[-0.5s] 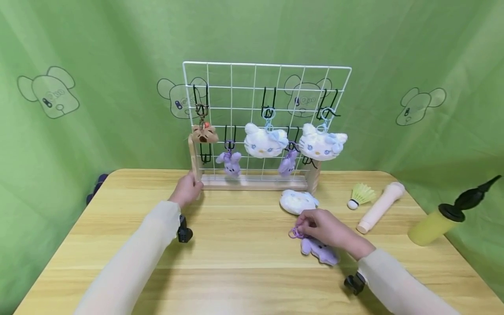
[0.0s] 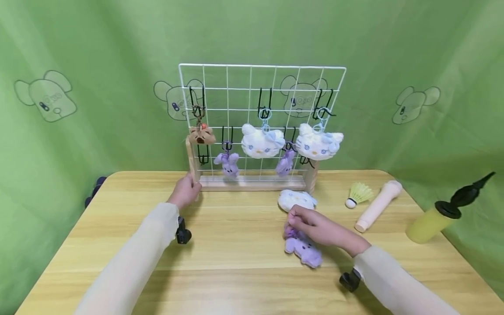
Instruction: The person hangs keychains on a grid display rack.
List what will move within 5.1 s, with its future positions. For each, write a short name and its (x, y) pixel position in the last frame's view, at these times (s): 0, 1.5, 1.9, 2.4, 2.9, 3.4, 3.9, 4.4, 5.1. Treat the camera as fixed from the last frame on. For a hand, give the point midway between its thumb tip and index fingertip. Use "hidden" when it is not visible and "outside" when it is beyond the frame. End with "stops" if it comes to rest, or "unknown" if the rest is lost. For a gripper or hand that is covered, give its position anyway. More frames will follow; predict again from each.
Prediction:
purple plush bunny keychain: (305, 251) (222, 196) (210, 187) (207, 184) stops
white Hello Kitty plush keychain: (296, 200) (296, 200) (296, 200) (296, 200) (296, 200) (296, 200) (296, 200) (294, 203) (296, 212)
right hand: (302, 222) (234, 170) (222, 163) (218, 161) (221, 162) (240, 181) (290, 189) (307, 195) (312, 200)

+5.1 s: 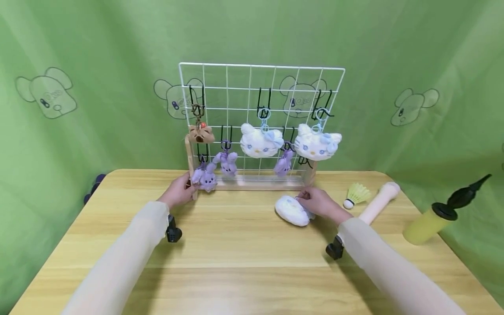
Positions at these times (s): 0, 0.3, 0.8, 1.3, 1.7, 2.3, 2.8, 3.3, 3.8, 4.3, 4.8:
white Hello Kitty plush keychain: (293, 211) (291, 213) (292, 214) (293, 213) (293, 214) (292, 214) (294, 213) (302, 200) (297, 193) (299, 190) (301, 189)
right hand: (310, 200) (311, 204) (313, 207) (313, 206) (315, 204) (319, 197) (324, 187) (328, 171) (324, 168) (324, 167) (329, 167)

